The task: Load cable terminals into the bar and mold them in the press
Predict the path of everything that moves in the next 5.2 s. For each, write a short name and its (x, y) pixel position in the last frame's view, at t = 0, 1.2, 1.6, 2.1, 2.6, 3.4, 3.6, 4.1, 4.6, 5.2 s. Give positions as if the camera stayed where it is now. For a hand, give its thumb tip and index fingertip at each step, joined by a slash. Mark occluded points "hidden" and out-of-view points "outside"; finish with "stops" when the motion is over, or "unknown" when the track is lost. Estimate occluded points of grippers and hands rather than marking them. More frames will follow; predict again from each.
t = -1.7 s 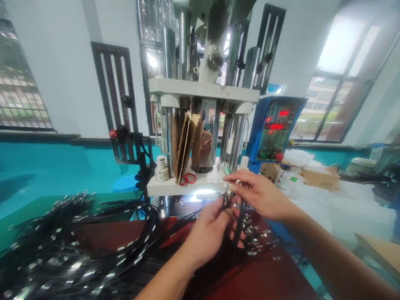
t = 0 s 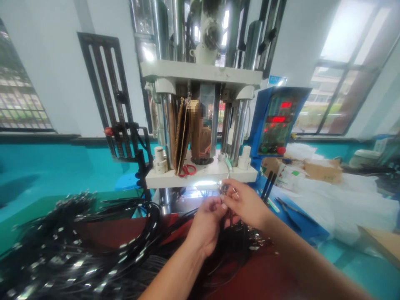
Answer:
bunch of black cables with bare metal terminals: (227, 212) (223, 222) (230, 242) (243, 266) (234, 265) (238, 268) (239, 268) (244, 267) (245, 267) (237, 255)
left hand: (230, 204)/(224, 202) (228, 212)/(225, 212) (251, 257)/(252, 252) (255, 270)/(256, 265) (245, 266)/(242, 258) (251, 259)/(250, 259) (255, 261)/(252, 265) (264, 271)/(257, 274) (263, 273)/(260, 274) (245, 245)/(246, 249)
right hand: (223, 197)/(220, 184) (228, 199)/(228, 199) (229, 212)/(219, 205) (225, 210)/(222, 220) (227, 211)/(224, 208) (264, 244)/(255, 239) (266, 244)/(255, 240) (265, 247)/(254, 243) (263, 251)/(253, 245) (264, 244)/(256, 243)

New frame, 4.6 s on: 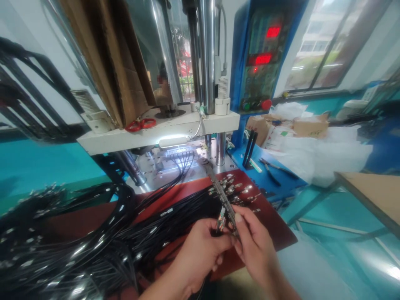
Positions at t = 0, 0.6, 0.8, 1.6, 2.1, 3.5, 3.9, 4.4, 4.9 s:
bunch of black cables with bare metal terminals: (218, 233) (208, 225) (210, 228) (214, 228) (201, 222) (194, 226) (192, 227) (194, 224) (197, 220)
long metal terminal bar: (226, 204) (227, 202) (227, 201) (221, 204) (224, 204) (218, 207) (219, 208) (221, 208) (222, 211)
left hand: (236, 237)/(234, 237) (216, 215)/(219, 217) (227, 225)/(225, 229) (228, 230)/(226, 238) (210, 208)/(216, 209) (210, 214)/(207, 219) (207, 214)/(205, 218) (209, 214)/(208, 216) (209, 218)/(208, 216)
right hand: (236, 216)/(228, 210) (238, 209)/(232, 208) (238, 209)/(232, 208) (232, 214)/(226, 210) (235, 211)/(230, 207) (224, 215)/(223, 215) (223, 218)/(224, 215) (241, 204)/(241, 197) (274, 172)/(278, 172)

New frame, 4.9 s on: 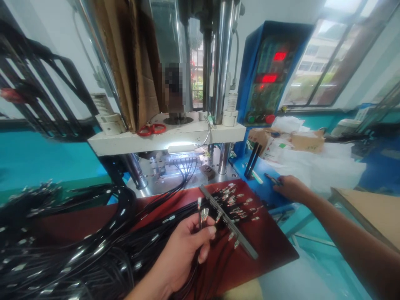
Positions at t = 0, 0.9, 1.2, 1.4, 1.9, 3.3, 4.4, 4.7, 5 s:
bunch of black cables with bare metal terminals: (202, 229) (199, 231) (199, 232) (200, 233) (199, 234) (202, 234) stops
black-handled pliers: (274, 179) (236, 228) (236, 230) (236, 231) (237, 230) (237, 232) (276, 178) (272, 176) (277, 181)
left hand: (215, 228)/(214, 226) (216, 229)/(210, 226) (216, 231)/(211, 228) (217, 230)/(212, 227) (217, 229)/(211, 228) (217, 233)/(215, 231) (219, 235)/(217, 229) (218, 233)/(217, 226) (217, 232)/(218, 226)
right hand: (276, 185)/(279, 185) (249, 236)/(234, 215) (247, 237)/(235, 217) (247, 237)/(235, 219) (255, 238)/(237, 220) (254, 236)/(236, 216) (274, 187)/(273, 180) (270, 178)/(275, 178) (254, 187)/(250, 184)

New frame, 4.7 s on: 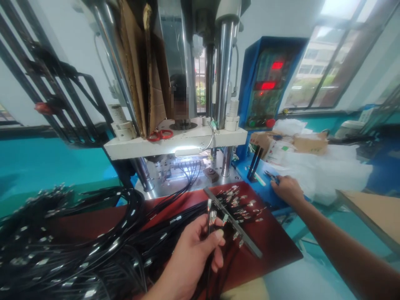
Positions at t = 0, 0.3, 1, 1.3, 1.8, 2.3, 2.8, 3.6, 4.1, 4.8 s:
bunch of black cables with bare metal terminals: (211, 233) (210, 232) (211, 235) (211, 233) (210, 230) (214, 228) (217, 226) (211, 226) (213, 227) (207, 228)
long metal terminal bar: (233, 222) (233, 221) (232, 219) (230, 218) (234, 216) (230, 210) (229, 210) (232, 213) stops
left hand: (223, 230)/(222, 224) (223, 229)/(223, 224) (226, 231)/(224, 229) (227, 228)/(222, 227) (227, 219)/(223, 225) (231, 223)/(225, 230) (232, 223)/(227, 230) (226, 217)/(222, 221) (229, 220)/(224, 226) (216, 209)/(216, 215)
right hand: (272, 180)/(277, 180) (256, 188)/(253, 185) (235, 213)/(231, 216) (241, 228)/(235, 224) (243, 221)/(235, 225) (238, 219)/(233, 222) (236, 220)/(230, 222) (241, 220)/(233, 223) (239, 221)/(233, 221) (238, 236)/(236, 224)

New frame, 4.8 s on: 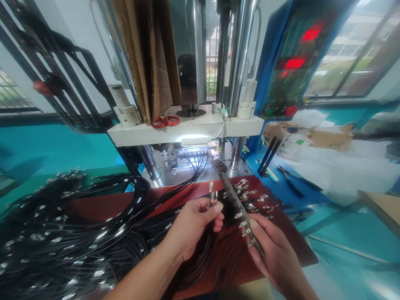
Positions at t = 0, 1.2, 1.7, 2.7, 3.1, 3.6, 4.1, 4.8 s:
bunch of black cables with bare metal terminals: (214, 223) (216, 226) (212, 232) (217, 229) (217, 229) stops
left hand: (224, 204)/(223, 210) (230, 210)/(224, 215) (209, 196)/(205, 201) (225, 202)/(217, 211) (224, 205)/(219, 213) (214, 192)/(210, 203) (210, 199)/(207, 209) (215, 200)/(213, 213)
right hand: (247, 235)/(244, 221) (245, 225)/(236, 222) (250, 224)/(239, 221) (247, 224)/(238, 221) (248, 223)/(237, 222) (249, 225)/(238, 223) (245, 230)/(239, 221) (244, 227)/(235, 222)

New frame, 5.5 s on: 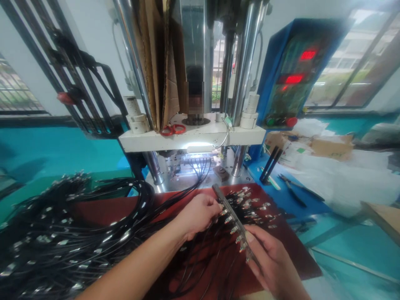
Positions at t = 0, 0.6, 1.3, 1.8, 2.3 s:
bunch of black cables with bare metal terminals: (217, 236) (205, 224) (204, 217) (208, 214) (210, 211)
long metal terminal bar: (236, 223) (229, 203) (225, 198) stops
left hand: (223, 205)/(218, 216) (201, 192)/(195, 193) (199, 185)/(194, 191) (203, 182)/(200, 187) (202, 182)/(200, 187)
right hand: (245, 236)/(238, 230) (236, 208)/(238, 220) (217, 175)/(216, 179) (200, 157)/(200, 153) (200, 161)/(201, 163)

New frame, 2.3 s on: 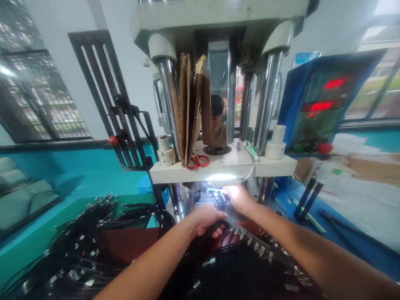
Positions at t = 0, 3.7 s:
bunch of black cables with molded ends: (214, 223) (157, 228)
left hand: (228, 218)/(227, 223) (145, 211)/(144, 215)

